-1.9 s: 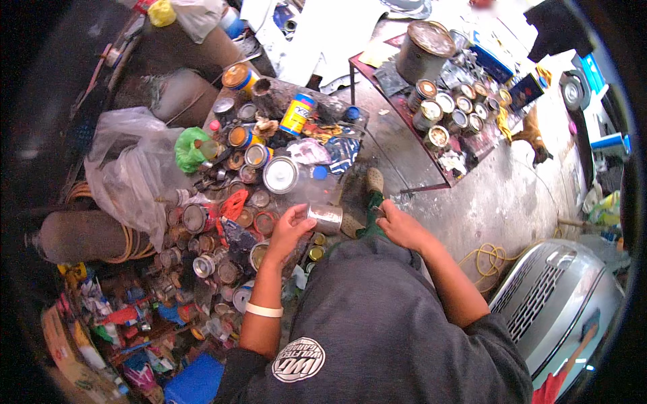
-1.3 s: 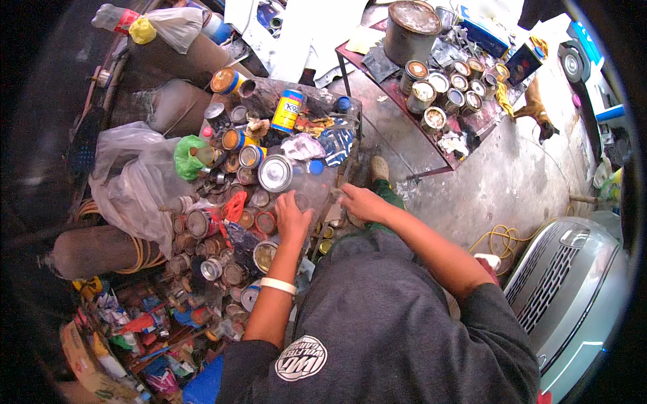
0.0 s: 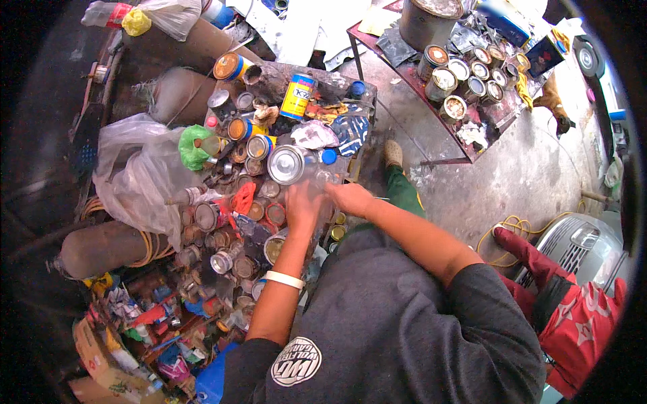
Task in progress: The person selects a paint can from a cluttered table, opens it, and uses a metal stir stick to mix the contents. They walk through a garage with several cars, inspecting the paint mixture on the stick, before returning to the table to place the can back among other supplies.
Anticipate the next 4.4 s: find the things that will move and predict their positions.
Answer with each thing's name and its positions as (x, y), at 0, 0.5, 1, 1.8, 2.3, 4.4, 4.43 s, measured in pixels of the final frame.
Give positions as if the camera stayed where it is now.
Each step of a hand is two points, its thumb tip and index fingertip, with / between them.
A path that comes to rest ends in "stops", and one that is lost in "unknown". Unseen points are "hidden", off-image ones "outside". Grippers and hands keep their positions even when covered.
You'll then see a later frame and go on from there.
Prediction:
small silver paint can: (312, 192) (311, 193) (311, 193) (323, 188) (328, 185) (322, 179) (322, 179)
flat metal stir stick: hidden hidden (364, 184) hidden hidden (411, 163) (412, 165)
left hand: (320, 198)/(306, 181) (298, 197)/(296, 193) (299, 200)/(296, 200) (317, 190)/(312, 189) (325, 189)/(318, 188) (262, 217)/(258, 198) (262, 218)/(256, 199)
right hand: (329, 198)/(330, 191) (328, 196)/(330, 189) (371, 193)/(372, 186) (321, 187)/(328, 174) (329, 185)/(327, 177) (417, 171)/(416, 162) (418, 172)/(417, 163)

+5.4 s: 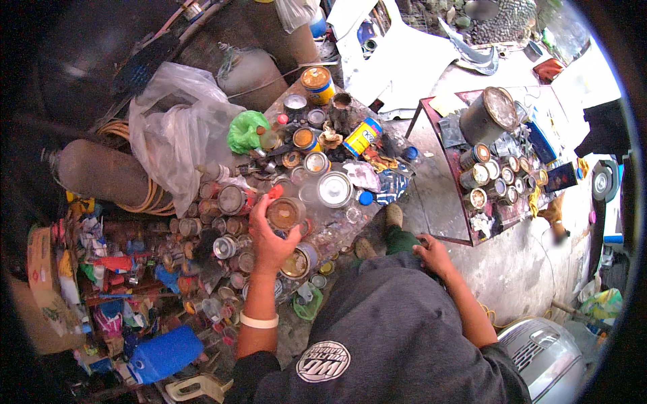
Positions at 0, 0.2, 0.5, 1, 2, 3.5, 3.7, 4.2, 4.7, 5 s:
small tin of blue-grey paint: (284, 215) (317, 221) (339, 230) (340, 226) stops
small round can lid with rusty top: (284, 213) (317, 218) (341, 228) (341, 224) hidden (329, 221) (328, 221) (330, 225) (427, 235) (482, 232)
flat metal stir stick: (418, 240) (413, 245) (415, 252) (375, 228) hidden (383, 225) (402, 232) (443, 268) (462, 318) (487, 311)
left hand: (295, 228)/(266, 196) (327, 235)/(305, 198) (352, 249)/(346, 219) (351, 234)/(335, 212) (346, 235)/(340, 215) (323, 226)/(322, 220) (320, 225)/(319, 222) (318, 232)/(319, 228) (411, 236)/(412, 233) (469, 230)/(468, 230)
right hand: (415, 248)/(418, 239) (410, 254)/(414, 243) (409, 259)/(414, 250) (374, 239)/(375, 233) (348, 236)/(351, 233) (382, 234)/(388, 232) (398, 240)/(405, 238) (438, 273)/(447, 268) (469, 300)/(470, 300) (485, 312)/(483, 314)

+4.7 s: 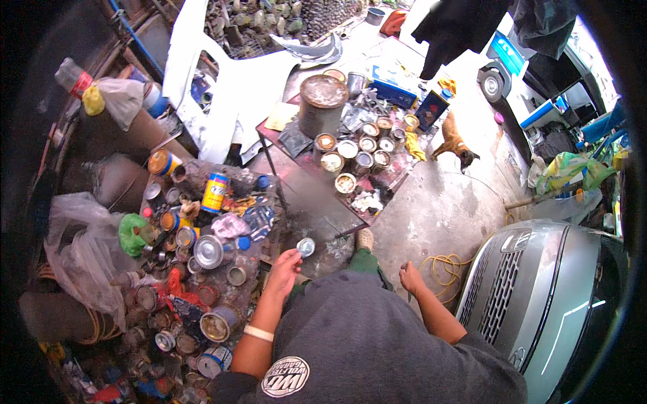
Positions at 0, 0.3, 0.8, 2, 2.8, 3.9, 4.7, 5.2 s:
small tin of blue-grey paint: (236, 275) (236, 275) hidden hidden (237, 277) (313, 236) stops
small round can lid with rusty top: (305, 246) (367, 209) (361, 159) stops
flat metal stir stick: (407, 288) (429, 267) (458, 235) (405, 167) (296, 256) (336, 230) (331, 221) (338, 226)
left hand: (296, 254)/(297, 251) (355, 215)/(355, 215) (361, 167)/(359, 168) (336, 284)/(329, 279) (255, 267)/(233, 275) (331, 242)/(301, 225) stops
right hand: (402, 270)/(404, 268) (428, 268)/(428, 270) (454, 241)/(453, 246) (430, 150)/(423, 152) (303, 247)/(300, 244) (337, 235)/(322, 228) (336, 230)/(322, 226) (341, 231)/(327, 227)

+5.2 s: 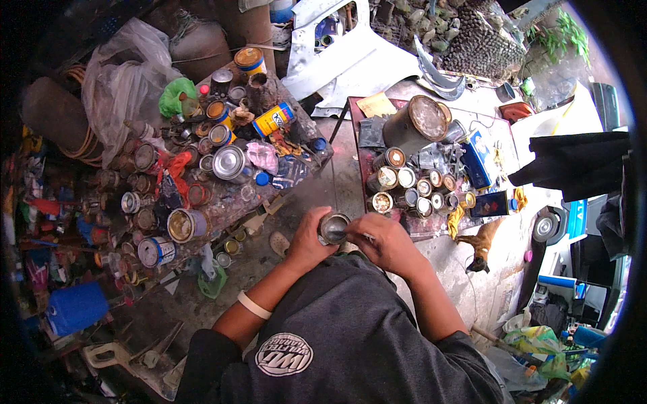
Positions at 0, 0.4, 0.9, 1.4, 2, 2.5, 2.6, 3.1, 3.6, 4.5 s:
small tin of blue-grey paint: (334, 228) (336, 230) (342, 231) (339, 231) (340, 233) (340, 232) (342, 233) (339, 231) (348, 234) (342, 238)
flat metal stir stick: (359, 235) (359, 236) (366, 234) (360, 241) (364, 240) (360, 244) (365, 235) (385, 222) (394, 233) (359, 254)
left hand: (337, 242)/(329, 208) (340, 245)/(331, 211) (344, 246)/(335, 213) (343, 247)/(332, 213) (343, 250)/(335, 214) (344, 249)/(337, 213) (344, 249)/(336, 213) (343, 244)/(333, 213) (351, 249)/(347, 215) (344, 253)/(341, 218)
right hand: (357, 241)/(350, 229) (357, 240)/(351, 229) (361, 240)/(357, 229) (356, 244)/(353, 236) (359, 246)/(356, 236) (357, 246)/(355, 237) (361, 240)/(359, 231) (406, 217)/(401, 213) (420, 229)/(412, 225) (359, 256)/(357, 247)

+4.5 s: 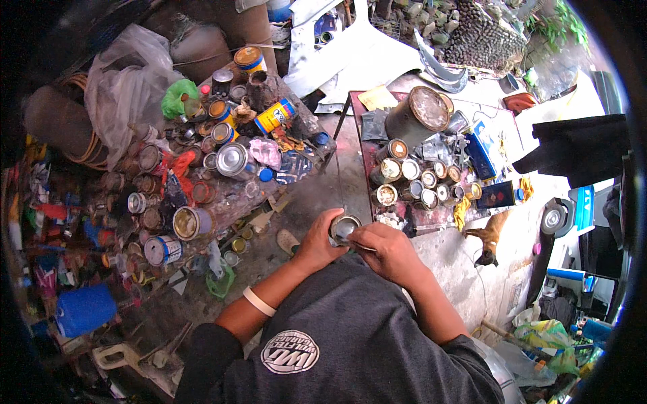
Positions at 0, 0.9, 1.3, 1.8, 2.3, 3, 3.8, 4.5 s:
small tin of blue-grey paint: (345, 230) (347, 227) (347, 228) (376, 235) (410, 252) (455, 310) (500, 315) (529, 289)
flat metal stir stick: (361, 245) (366, 239) (373, 229) (406, 244) (436, 271) (479, 334) (520, 332) (542, 300)
left hand: (348, 246)/(343, 211) (351, 245)/(340, 210) (350, 244)/(342, 209) (378, 250)/(375, 215) (405, 268)/(419, 240) (443, 319)/(465, 305) (492, 320)/(507, 311) (524, 292)/(534, 284)
right hand: (361, 247)/(358, 238) (362, 236)/(359, 230) (367, 238)/(364, 226) (403, 249)/(401, 239) (432, 272)/(438, 263) (480, 331)/(483, 330) (519, 330)/(522, 330) (543, 300)/(541, 300)

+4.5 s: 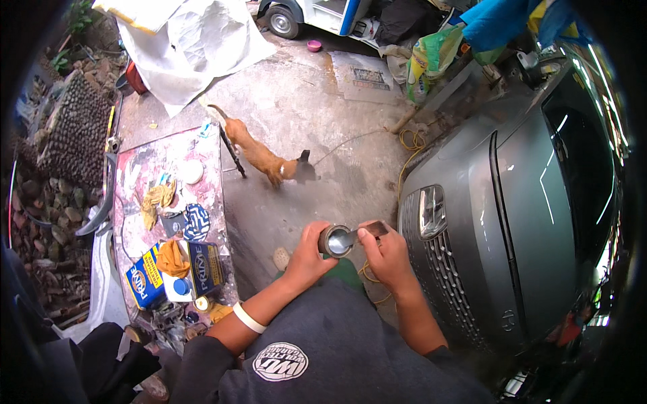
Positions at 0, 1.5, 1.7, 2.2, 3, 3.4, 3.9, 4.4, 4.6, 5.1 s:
small tin of blue-grey paint: (336, 241) (321, 182) (315, 161) (299, 101) (294, 83) (318, 103) (384, 203) (404, 334) (408, 358) (438, 397)
flat metal stir stick: (364, 232) (364, 143) (354, 117) (328, 56) (324, 46) (330, 82) (416, 205) (424, 355) (425, 379) outside
left hand: (338, 255)/(329, 226) (326, 200)/(314, 168) (323, 177)/(309, 149) (307, 113)/(292, 91) (294, 93)/(295, 72) (309, 112)/(325, 92) (370, 211)/(397, 198) (392, 333)/(414, 335) (398, 357)/(414, 362) (435, 394)/(442, 399)
right hand: (363, 234)/(363, 231) (386, 118)/(379, 126) (374, 93)/(368, 101) (342, 37)/(339, 44) (332, 41)/(330, 47) (327, 82)/(330, 76) (412, 205)/(423, 200) (421, 354)/(428, 353) (426, 377)/(428, 377) outside

